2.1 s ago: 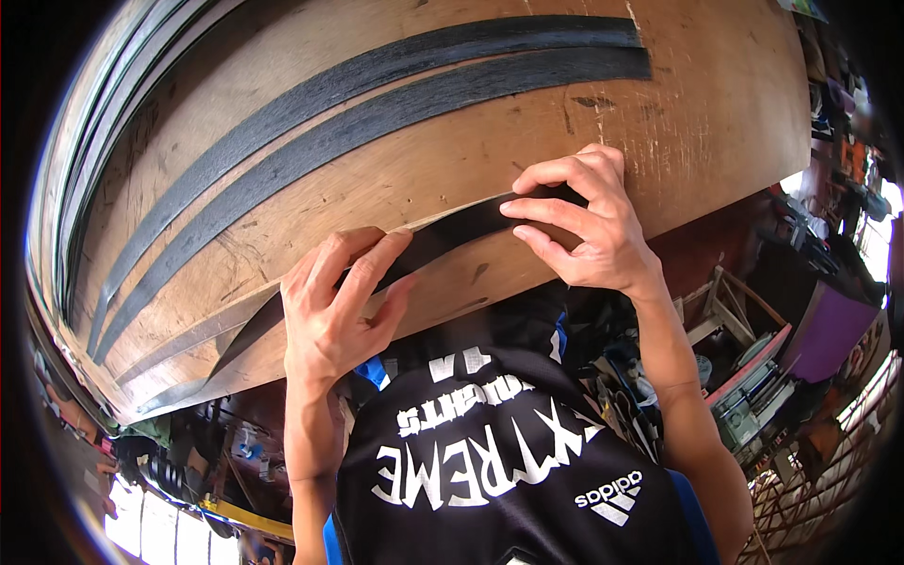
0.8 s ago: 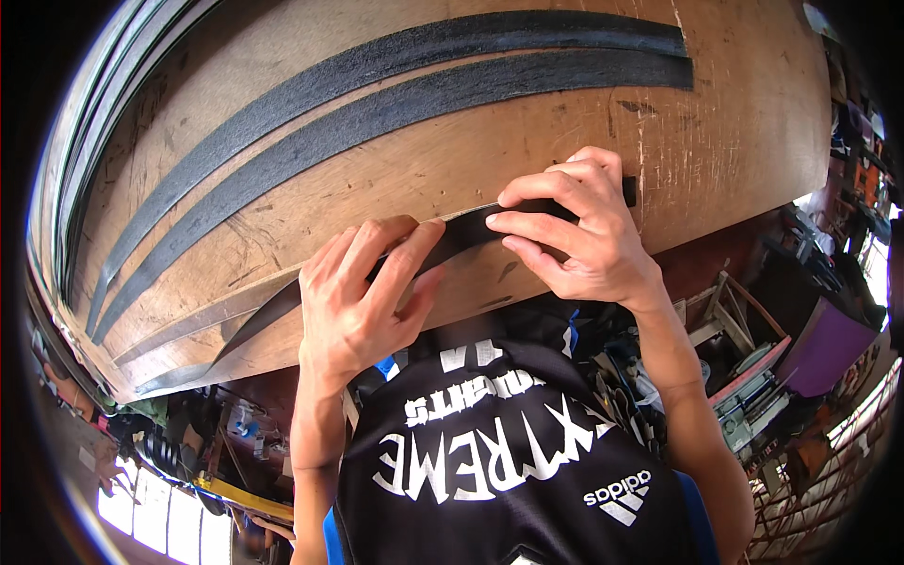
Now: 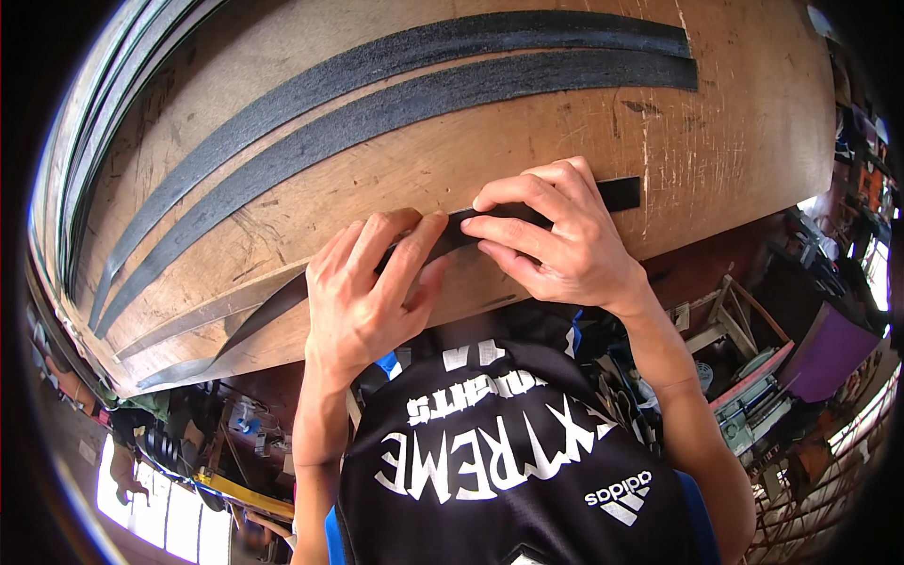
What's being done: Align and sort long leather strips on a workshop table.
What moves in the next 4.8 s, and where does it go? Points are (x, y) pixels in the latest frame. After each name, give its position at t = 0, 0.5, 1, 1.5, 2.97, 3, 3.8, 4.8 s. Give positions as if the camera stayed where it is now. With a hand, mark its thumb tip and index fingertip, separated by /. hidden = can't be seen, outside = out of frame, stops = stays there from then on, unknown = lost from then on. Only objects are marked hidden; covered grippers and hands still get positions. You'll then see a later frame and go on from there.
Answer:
long black leather strip: (452, 232) (441, 241) (459, 231) (464, 273) (472, 234) (472, 236) (467, 239) (459, 244)
left hand: (425, 264)/(441, 216) (425, 263)/(440, 216) (428, 260)/(438, 228) (457, 294)/(465, 266) (425, 270)/(436, 231) stops
right hand: (499, 244)/(478, 229) (474, 277)/(456, 219) (568, 236)/(602, 169) (506, 271)/(499, 239) (578, 224)/(575, 206) (578, 223)/(575, 206) (566, 204)/(575, 194) (546, 241)/(544, 226)

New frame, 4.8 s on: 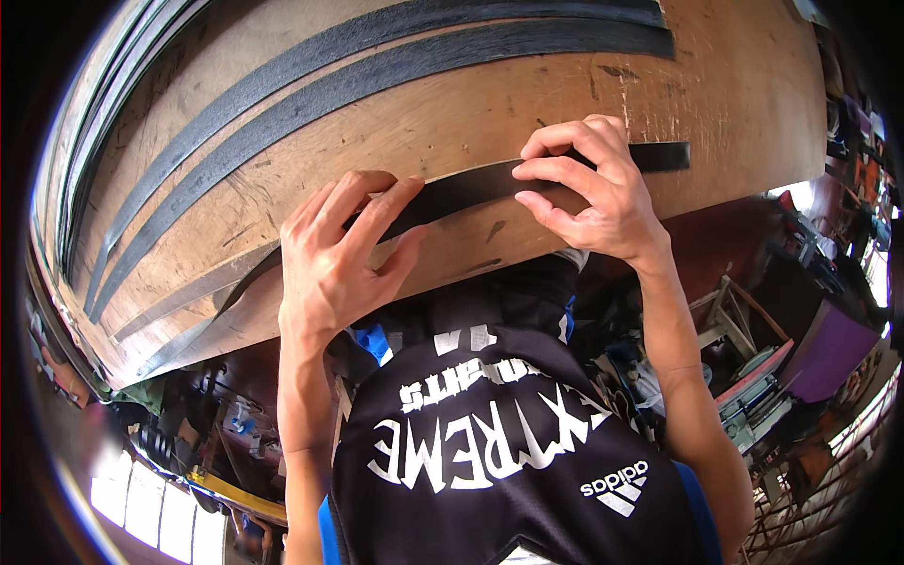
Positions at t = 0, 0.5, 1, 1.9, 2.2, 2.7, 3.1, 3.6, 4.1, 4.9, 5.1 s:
long black leather strip: (442, 195) (444, 196) (451, 195) (446, 198) (447, 195) (445, 196) (445, 195) (442, 197) (442, 195) (426, 205) (446, 197)
right hand: (530, 196)/(527, 176) (526, 195)/(519, 162) (520, 174)/(522, 157) (518, 178)/(522, 168) (514, 171)/(520, 163) (508, 186)/(509, 164) (504, 192)/(505, 169) (491, 185)/(491, 172) (481, 185)/(484, 172) (455, 254)/(434, 179) (478, 240)/(468, 169)

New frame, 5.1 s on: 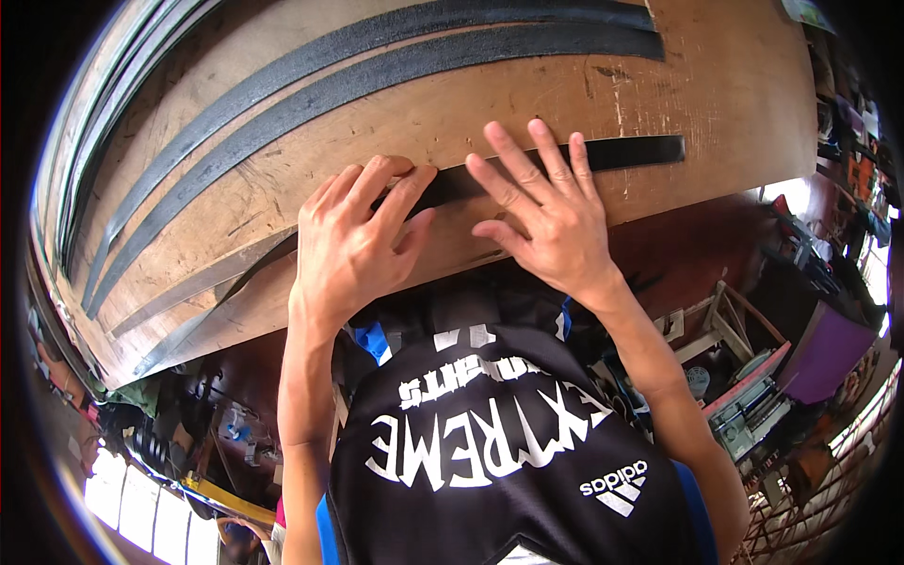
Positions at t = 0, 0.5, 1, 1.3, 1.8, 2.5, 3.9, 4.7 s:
long black leather strip: (451, 184) (452, 181) (457, 184) (458, 174) (467, 172) (456, 176) (451, 180) (450, 182)
left hand: (419, 211)/(429, 170) (427, 208)/(430, 176) (428, 215)/(435, 177) (403, 220)/(408, 172) stops
right hand: (480, 227)/(472, 157) (651, 162)/(669, 129) (506, 192)/(499, 152) (564, 170)/(561, 132) (548, 176)/(552, 156) (543, 179)/(533, 156) (519, 155)/(520, 139) (511, 175)/(505, 153)

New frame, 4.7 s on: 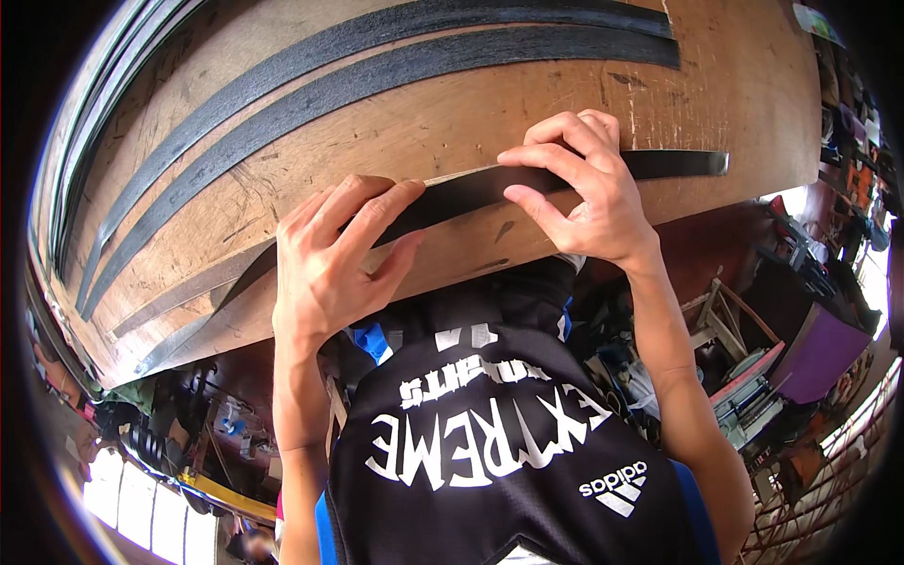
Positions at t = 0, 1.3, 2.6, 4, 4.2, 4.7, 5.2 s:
long black leather strip: (458, 194) (446, 196) (435, 199) (476, 149) (493, 137) (494, 132) (475, 162)
left hand: (407, 232)/(416, 185) (401, 238)/(414, 186) (403, 232)/(416, 186) (426, 196)/(425, 151) (433, 177)/(432, 133) (431, 167)/(430, 125) (419, 195)/(421, 157)
right hand: (520, 186)/(516, 164) (488, 187)/(492, 176) (463, 186)/(469, 179) (582, 153)/(604, 100) (586, 137)/(603, 89) (589, 132)/(605, 81) (599, 157)/(616, 101)

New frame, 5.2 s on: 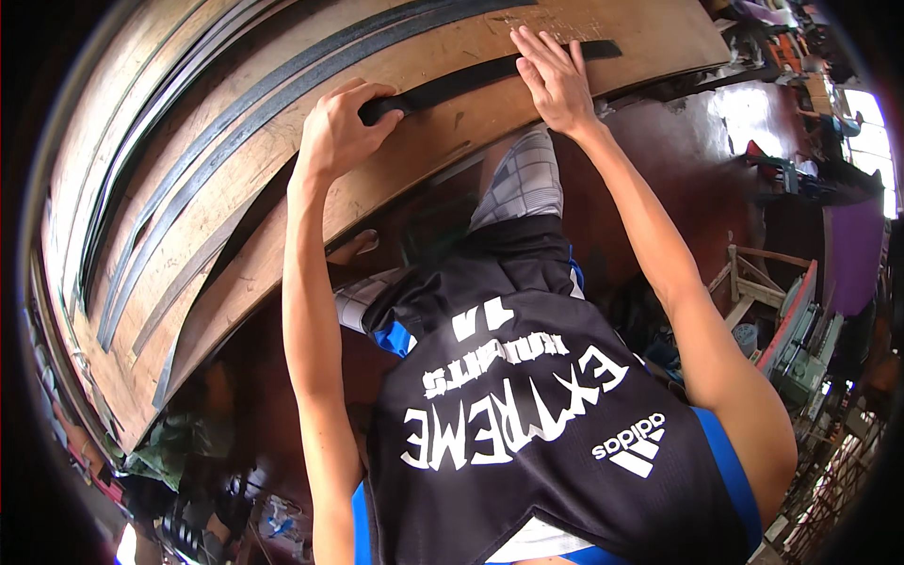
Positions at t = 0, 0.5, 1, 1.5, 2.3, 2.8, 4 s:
long black leather strip: (431, 92) (409, 92) (419, 94) (433, 88) (428, 93) (427, 95) (421, 101)
left hand: (395, 113)/(392, 91) (387, 117)/(384, 85) (394, 124)/(394, 90) (385, 133)/(388, 88) stops
right hand: (516, 67)/(512, 34) (447, 101)/(432, 71) (488, 91)/(474, 56) (500, 87)/(483, 56) (476, 99)/(466, 72) (474, 98)/(462, 78) (470, 109)/(449, 90)

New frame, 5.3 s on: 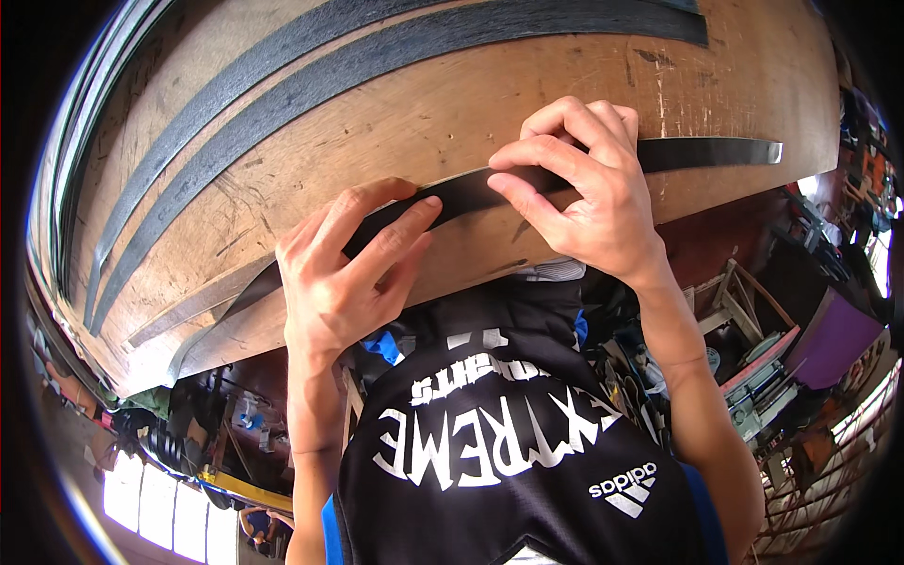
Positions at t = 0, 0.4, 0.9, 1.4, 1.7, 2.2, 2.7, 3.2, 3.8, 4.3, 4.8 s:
long black leather strip: (463, 192) (455, 195) (447, 199) (411, 208) (459, 187) (474, 204) (475, 218) (452, 216) (413, 221) (429, 230) (476, 240)
left hand: (410, 239)/(433, 204) (407, 240)/(431, 202) (410, 239)/(431, 204) (411, 232)/(430, 200) (414, 219)/(434, 194) (424, 235)/(429, 215) (424, 259)/(432, 236) (388, 267)/(405, 224) (330, 283)/(308, 244) (409, 268)/(400, 205) (473, 256)/(475, 222)
right hand: (504, 178)/(508, 170) (485, 184)/(491, 174) (470, 185)/(477, 178) (445, 245)/(429, 183) (480, 238)/(482, 151) (555, 211)/(576, 150) (543, 215)/(539, 178) (497, 228)/(482, 186) (472, 227)/(463, 192) (463, 229)/(453, 200) (449, 237)/(444, 190)

